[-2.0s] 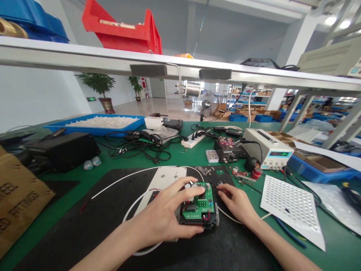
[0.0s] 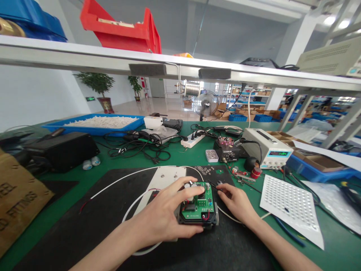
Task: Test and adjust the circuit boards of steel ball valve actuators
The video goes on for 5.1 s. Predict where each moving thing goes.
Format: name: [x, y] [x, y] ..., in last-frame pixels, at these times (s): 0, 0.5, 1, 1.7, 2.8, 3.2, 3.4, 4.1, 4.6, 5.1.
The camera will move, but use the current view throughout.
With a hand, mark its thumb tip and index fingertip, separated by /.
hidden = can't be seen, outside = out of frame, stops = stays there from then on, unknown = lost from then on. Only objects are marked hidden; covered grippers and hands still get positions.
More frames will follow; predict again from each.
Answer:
steel ball valve actuator with green circuit board: [198, 205] [198, 205] [198, 206] [198, 207] [197, 218] [197, 217] [197, 218] [197, 214] [197, 225] [200, 236]
left hand: [195, 229]/[203, 191] [196, 229]/[203, 191] [195, 230]/[203, 191] [197, 231]/[204, 192] [198, 250]/[198, 200] [198, 250]/[199, 204] [198, 250]/[201, 208] [199, 246]/[200, 202] [198, 256]/[201, 211] [201, 267]/[198, 228]

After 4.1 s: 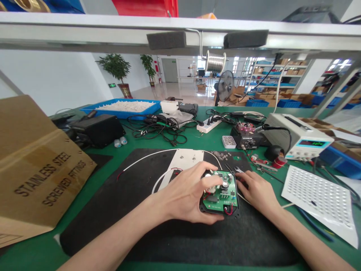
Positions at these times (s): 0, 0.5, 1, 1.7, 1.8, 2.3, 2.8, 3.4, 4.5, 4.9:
steel ball valve actuator with green circuit board: [219, 193] [220, 203] [222, 212] [219, 196] [219, 194] [220, 189] stops
left hand: [220, 221]/[223, 183] [220, 229]/[225, 191] [223, 238]/[221, 205] [221, 222]/[226, 189] [221, 222]/[226, 187] [221, 215]/[226, 179] [220, 214]/[224, 174] [221, 211]/[226, 176] [220, 213]/[226, 182] [192, 155]/[195, 149]
right hand: [238, 181]/[237, 177] [237, 179]/[238, 173] [237, 178]/[238, 172] [252, 196]/[237, 167] [246, 212]/[233, 170] [230, 214]/[233, 171] [228, 215]/[232, 171] [229, 213]/[232, 170] [229, 219]/[231, 170] [228, 215]/[231, 170]

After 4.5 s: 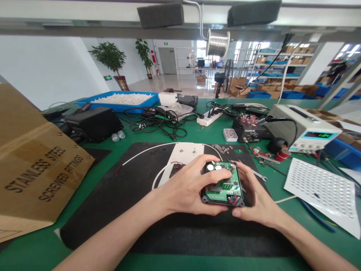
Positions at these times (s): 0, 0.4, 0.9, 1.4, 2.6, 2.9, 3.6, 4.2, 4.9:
steel ball valve actuator with green circuit board: [222, 184] [223, 183] [223, 181] [221, 178] [246, 179] [242, 175] [244, 170] [243, 173] [240, 172]
left hand: [222, 208]/[230, 176] [192, 148]/[196, 141] [183, 150]/[183, 152] [219, 192]/[207, 157] [261, 152]/[250, 144] [247, 146]/[242, 146] [248, 145]/[244, 145] [249, 145]/[241, 146] [246, 144]/[239, 144]
right hand: [232, 213]/[234, 164] [231, 209]/[234, 163] [231, 207]/[233, 162] [223, 207]/[238, 165] [248, 171]/[252, 157] [243, 159]/[239, 152] [245, 158]/[239, 150] [243, 163]/[239, 149] [242, 165]/[239, 148]

